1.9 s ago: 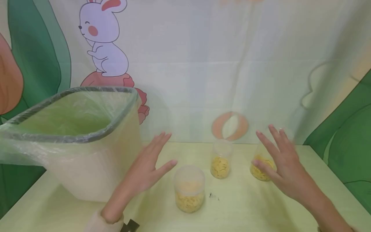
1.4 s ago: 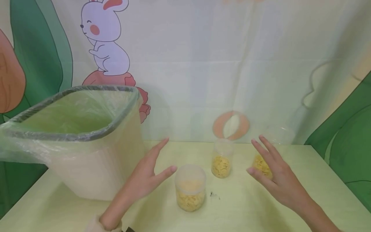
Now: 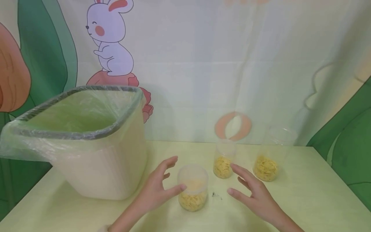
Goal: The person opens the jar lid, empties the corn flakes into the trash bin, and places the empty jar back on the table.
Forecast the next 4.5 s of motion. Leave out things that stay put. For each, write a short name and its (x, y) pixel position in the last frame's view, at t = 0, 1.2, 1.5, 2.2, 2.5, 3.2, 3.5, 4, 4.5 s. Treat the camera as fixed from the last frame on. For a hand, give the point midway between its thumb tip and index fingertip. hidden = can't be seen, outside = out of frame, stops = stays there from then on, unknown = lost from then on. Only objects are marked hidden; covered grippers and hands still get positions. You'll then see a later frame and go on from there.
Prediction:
left hand: (183, 166) (189, 170) (190, 171) (191, 171) (191, 172) (192, 173) (192, 174) stops
right hand: (226, 171) (208, 181) (204, 181) (198, 183) (196, 182) (195, 183) (195, 183) (198, 184) (200, 183)

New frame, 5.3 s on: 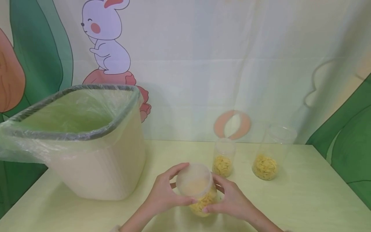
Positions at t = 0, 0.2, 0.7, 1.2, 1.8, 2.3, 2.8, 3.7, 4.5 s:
wide clear jar of corn flakes: (201, 196) (201, 196) (202, 194) (205, 195) (206, 196) (207, 200) (207, 199) (208, 200) (208, 195)
right hand: (201, 183) (202, 182) (202, 184) (204, 186) (206, 186) (206, 190) (207, 190) (207, 190) (206, 186)

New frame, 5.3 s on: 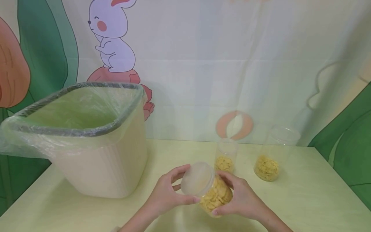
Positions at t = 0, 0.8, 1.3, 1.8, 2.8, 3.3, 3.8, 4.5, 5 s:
round translucent jar lid: (198, 180) (196, 184) (196, 185) (197, 184) (197, 182) (196, 184) stops

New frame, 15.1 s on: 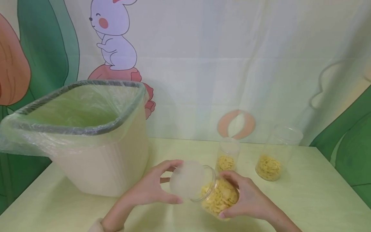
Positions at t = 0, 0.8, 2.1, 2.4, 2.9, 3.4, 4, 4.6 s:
wide clear jar of corn flakes: (215, 193) (218, 189) (220, 185) (220, 185) (220, 185) (219, 186) stops
round translucent jar lid: (187, 180) (176, 183) (174, 192) (176, 197) (175, 201) (176, 205) (176, 209) (176, 211)
left hand: (183, 175) (174, 178) (172, 187) (174, 190) (174, 194) (174, 197) (174, 200) (173, 202)
right hand: (215, 188) (217, 185) (221, 181) (221, 181) (221, 182) stops

